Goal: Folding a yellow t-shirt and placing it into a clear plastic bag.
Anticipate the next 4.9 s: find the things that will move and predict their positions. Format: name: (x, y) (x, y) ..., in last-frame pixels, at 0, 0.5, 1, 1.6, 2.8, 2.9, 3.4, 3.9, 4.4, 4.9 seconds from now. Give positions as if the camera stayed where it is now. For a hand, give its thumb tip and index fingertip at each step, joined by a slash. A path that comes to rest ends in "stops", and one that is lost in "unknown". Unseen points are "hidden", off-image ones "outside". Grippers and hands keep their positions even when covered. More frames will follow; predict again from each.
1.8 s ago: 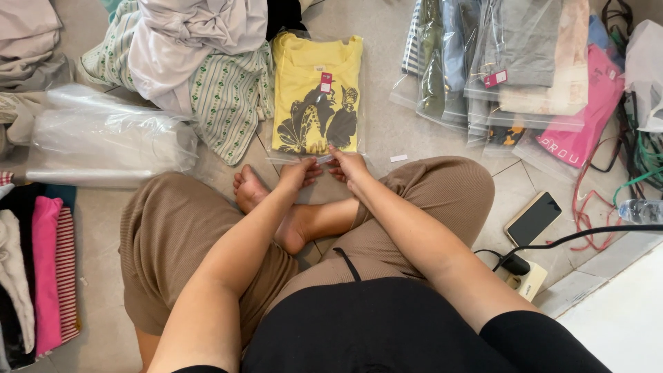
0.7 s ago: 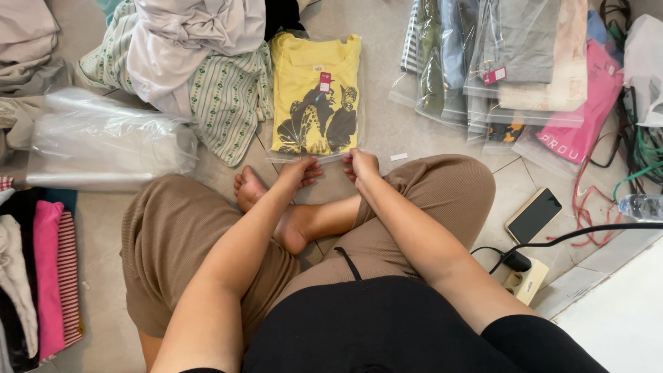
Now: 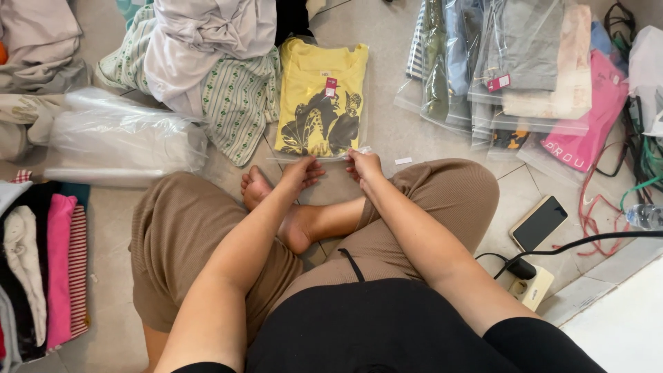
left hand: (315, 155)/(316, 160) (316, 156)/(318, 162) (327, 163)/(323, 156) (328, 173)/(324, 166) (329, 164)/(323, 163) stops
right hand: (350, 151)/(350, 156) (339, 152)/(358, 146) (348, 156)/(346, 155) (342, 165)/(340, 165) (335, 168)/(336, 164) (334, 168)/(336, 164) (334, 166)/(334, 164) (333, 165)/(333, 164) (339, 163)/(338, 159) (339, 163)/(339, 163)

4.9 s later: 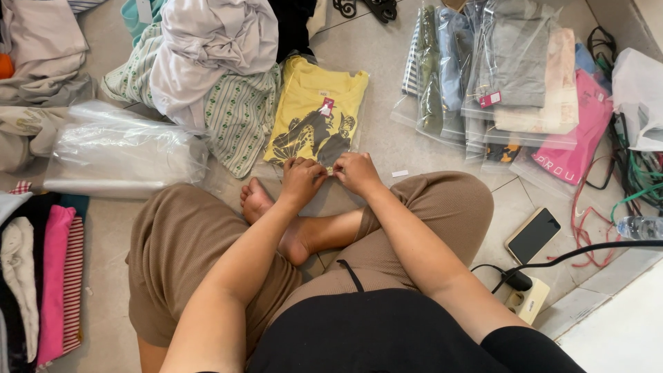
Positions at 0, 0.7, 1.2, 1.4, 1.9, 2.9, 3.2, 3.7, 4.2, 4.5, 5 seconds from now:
yellow t-shirt in clear plastic bag: (317, 115) (317, 116) (315, 116) (316, 118) (317, 118) (319, 116) (325, 118) (324, 118) (327, 118) (325, 121) (331, 116)
left hand: (326, 178)/(323, 174) (323, 176)/(319, 172) (328, 175)/(324, 176) (328, 174)/(323, 175) (327, 176)/(323, 174) (325, 177)/(323, 171) (320, 179)/(318, 174) (324, 175)/(320, 172) (321, 174)/(316, 169) (305, 171)/(303, 170) (304, 168)/(301, 168)
right hand: (335, 174)/(336, 173) (338, 172)/(338, 170) (333, 174)/(334, 173) (332, 173)/(334, 173) (340, 175)/(342, 172) (332, 176)/(332, 176) (338, 167)/(340, 171) (334, 174)/(335, 172) (338, 164)/(340, 163) (352, 166)/(352, 164) (368, 156)/(369, 158)

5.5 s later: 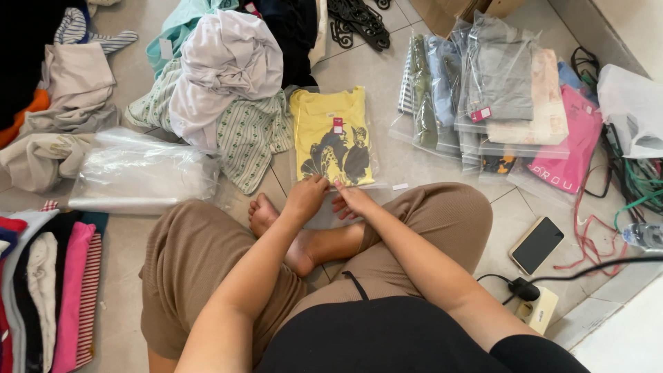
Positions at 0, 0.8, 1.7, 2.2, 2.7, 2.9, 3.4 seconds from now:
yellow t-shirt in clear plastic bag: (333, 137) (337, 141) (359, 164) (563, 73) (516, 86) (517, 81) (509, 79)
left hand: (326, 190)/(322, 189) (331, 212)/(327, 182) (323, 180)/(323, 164) (456, 120)/(433, 72) (305, 194)/(294, 179) (297, 179)/(287, 171) (285, 179)/(283, 178)
right hand: (338, 178)/(335, 203) (330, 190)/(342, 163) (394, 157)/(393, 149) (612, 93)/(622, 87) (477, 121)/(507, 106) (473, 119)/(498, 103) (374, 177)/(369, 148)

